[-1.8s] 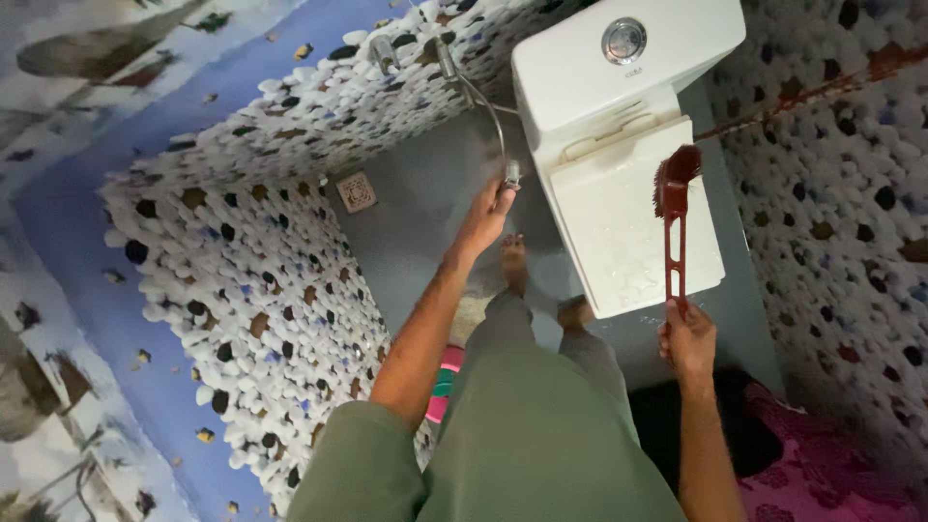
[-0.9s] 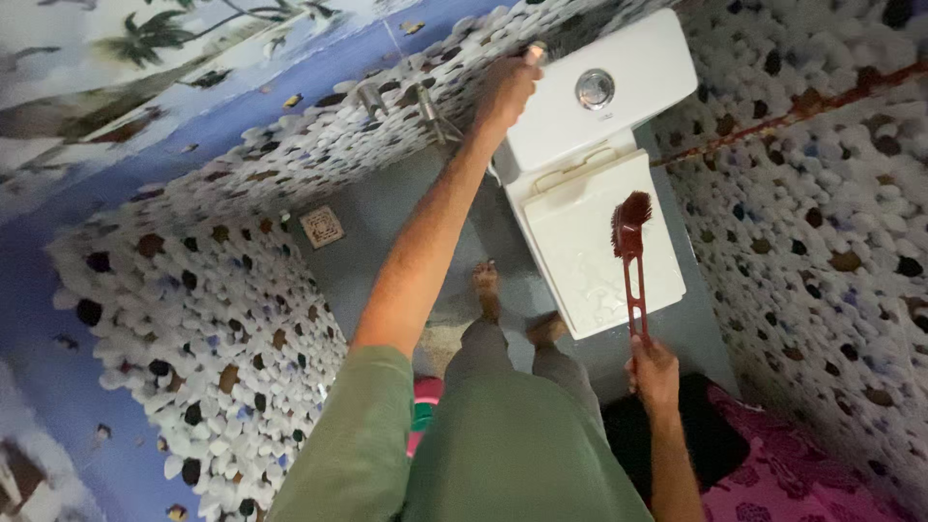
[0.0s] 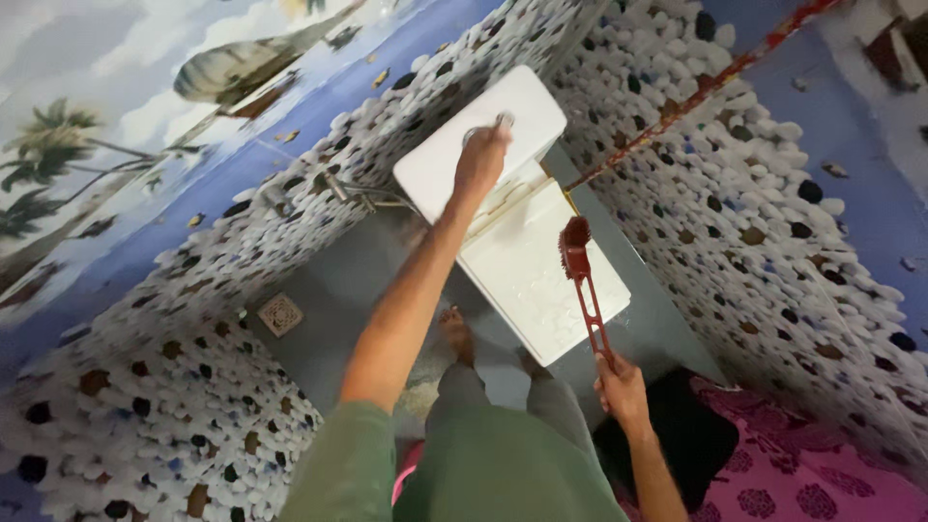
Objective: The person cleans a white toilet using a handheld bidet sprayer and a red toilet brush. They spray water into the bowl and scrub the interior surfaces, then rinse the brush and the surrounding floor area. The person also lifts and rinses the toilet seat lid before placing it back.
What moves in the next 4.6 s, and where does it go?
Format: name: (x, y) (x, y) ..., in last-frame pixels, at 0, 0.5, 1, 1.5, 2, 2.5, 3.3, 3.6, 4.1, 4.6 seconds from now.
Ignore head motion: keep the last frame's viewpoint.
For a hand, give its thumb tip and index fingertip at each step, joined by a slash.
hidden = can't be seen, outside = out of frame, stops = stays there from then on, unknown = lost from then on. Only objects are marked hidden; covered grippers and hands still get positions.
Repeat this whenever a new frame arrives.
chrome handheld bidet sprayer: (503, 125) (560, 241) (598, 248) (589, 262) (584, 271) (565, 294) (560, 375) (566, 384) (573, 387) (560, 375)
red toilet brush: (586, 290) (633, 213) (599, 151) (575, 121) (559, 87) (553, 91) hidden hidden hidden hidden
left hand: (507, 121)/(505, 133) (574, 254)/(560, 252) (613, 263)/(597, 252) (605, 266)/(588, 267) (600, 278)/(580, 273) (577, 305)/(558, 295) (560, 394)/(558, 376) (565, 403)/(567, 390) (568, 404)/(566, 388) (558, 390)/(558, 375)
right hand: (599, 357)/(592, 358) (640, 266)/(634, 261) (593, 163)/(590, 170) (577, 98)/(575, 105) (577, 71)/(577, 77) (571, 196)/(567, 202) (527, 293)/(526, 306) (535, 308)/(532, 304) (538, 317)/(545, 314) (546, 318)/(541, 314)

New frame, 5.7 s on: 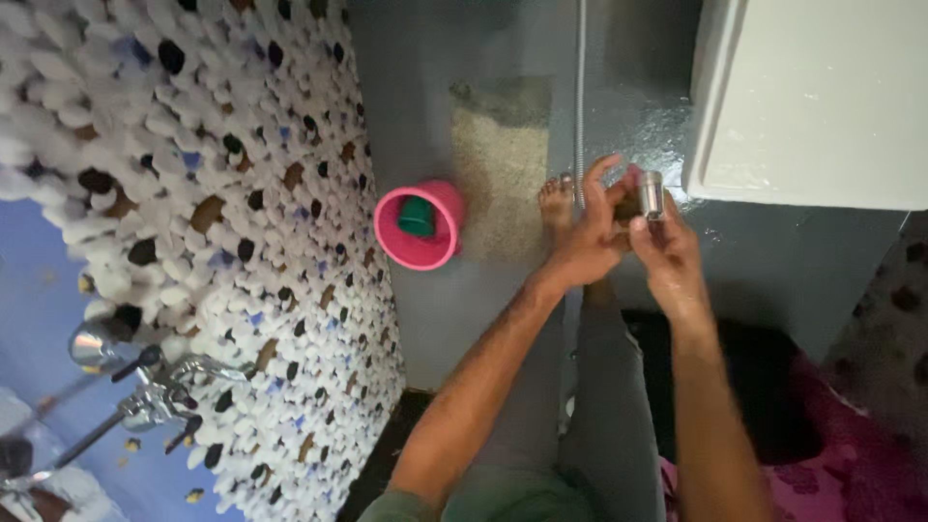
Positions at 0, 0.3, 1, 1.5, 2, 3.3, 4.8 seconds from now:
chrome handheld bidet sprayer: (648, 197) (645, 214) (584, 238) (598, 224) (585, 235) (608, 208) (415, 120)
left hand: (649, 233)/(619, 158) (612, 205)/(597, 137) (580, 150)/(578, 153) (552, 166)/(552, 156) (550, 127)/(557, 107) (499, 271)/(496, 273) (497, 324)/(497, 320)
right hand: (632, 219)/(630, 182) (622, 233)/(624, 198) (575, 240)/(590, 234) (577, 231)/(589, 224) (575, 215)/(583, 226) (595, 211)/(611, 211) (420, 137)/(423, 122)

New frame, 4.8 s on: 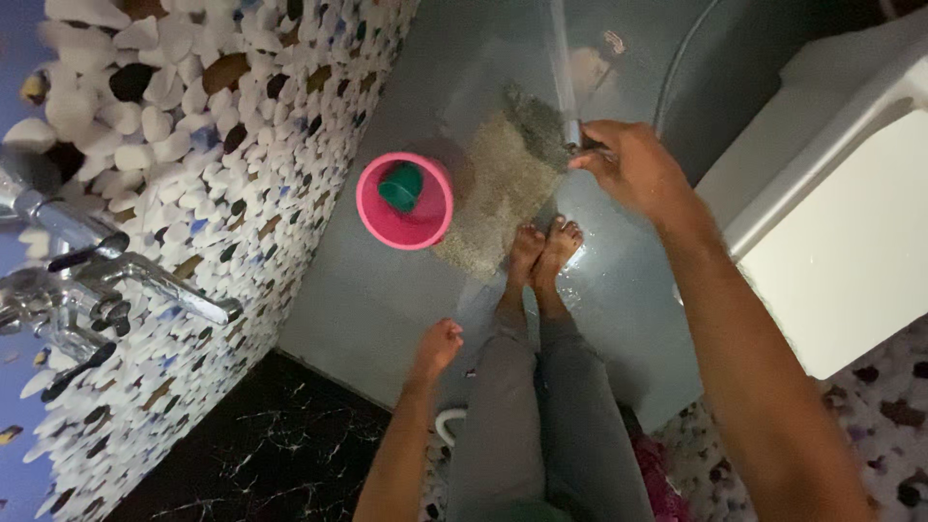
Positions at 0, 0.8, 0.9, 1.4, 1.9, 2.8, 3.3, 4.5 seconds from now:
chrome handheld bidet sprayer: (577, 142) (561, 123) (560, 122) (557, 126) (571, 147) (831, 262) (849, 338) (828, 429)
left hand: (457, 336)/(456, 331) (452, 328)/(455, 328) (457, 330)/(458, 330) (455, 329)/(457, 326) (466, 338)/(462, 333) (567, 451)/(569, 443) (632, 509)/(632, 498) outside
right hand: (574, 161)/(582, 148) (560, 142)/(566, 131) (560, 141)/(565, 127) (560, 146)/(562, 136) (571, 164)/(567, 143) (820, 292)/(840, 260) (847, 363)/(863, 338) (850, 447)/(835, 423)

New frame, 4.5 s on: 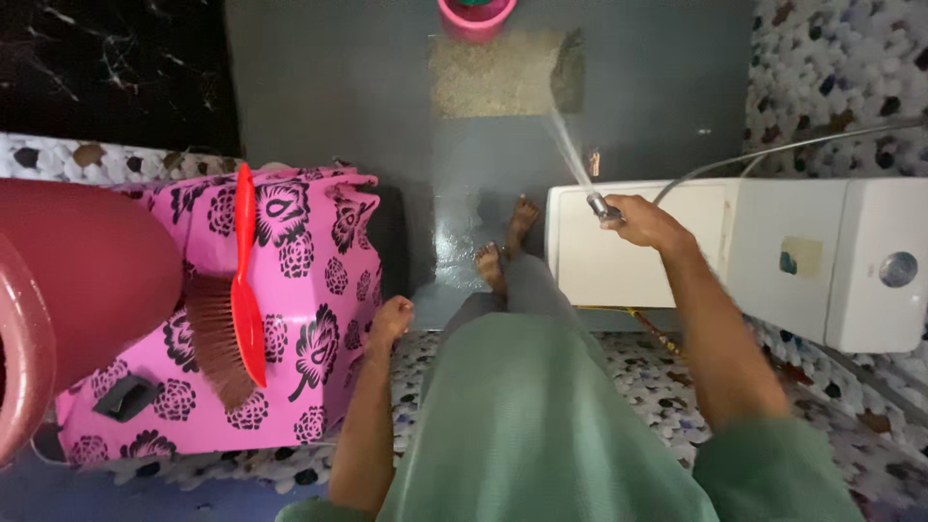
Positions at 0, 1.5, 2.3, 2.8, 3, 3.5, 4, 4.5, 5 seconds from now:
chrome handheld bidet sprayer: (603, 210) (550, 264) (551, 261) (535, 263) (526, 261) (529, 193) (523, 155) (541, 108) (532, 76)
left hand: (412, 304)/(413, 301) (432, 373)/(427, 365) (432, 377)/(434, 379) (433, 371)/(428, 361) (430, 365)/(424, 359) (410, 332)/(410, 328) (409, 265)/(411, 262) (405, 211)/(400, 211) (410, 208)/(405, 209)
right hand: (604, 224)/(606, 214) (566, 266)/(572, 261) (564, 263)/(566, 258) (547, 256)/(534, 259) (542, 250)/(525, 254) (544, 197)/(531, 185) (531, 152)/(522, 148) (551, 99)/(537, 101) (544, 77)/(535, 76)

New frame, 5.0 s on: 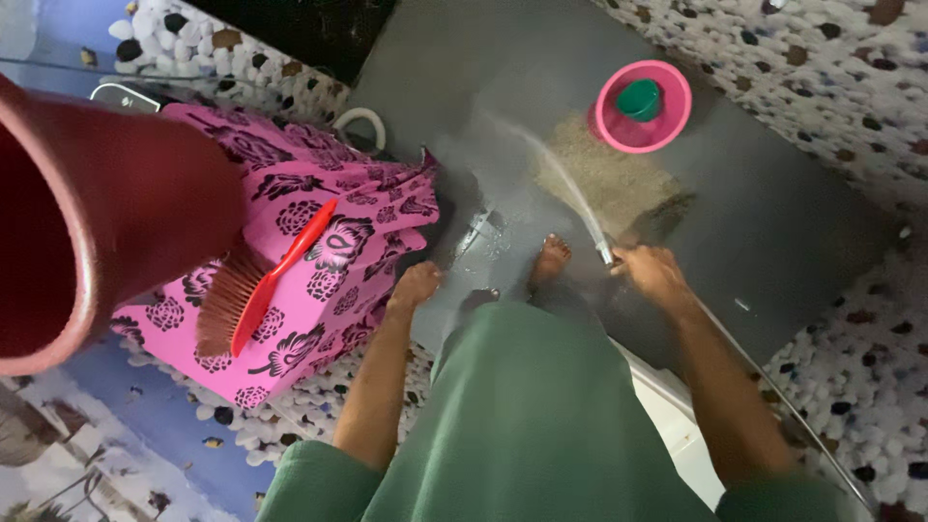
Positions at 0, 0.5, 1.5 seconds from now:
chrome handheld bidet sprayer: (608, 257) (663, 238) (742, 321)
left hand: (443, 271)/(439, 265) (449, 251)/(450, 252) (491, 159)/(495, 163)
right hand: (615, 268)/(611, 256) (652, 245)/(667, 246) (726, 322)/(740, 319)

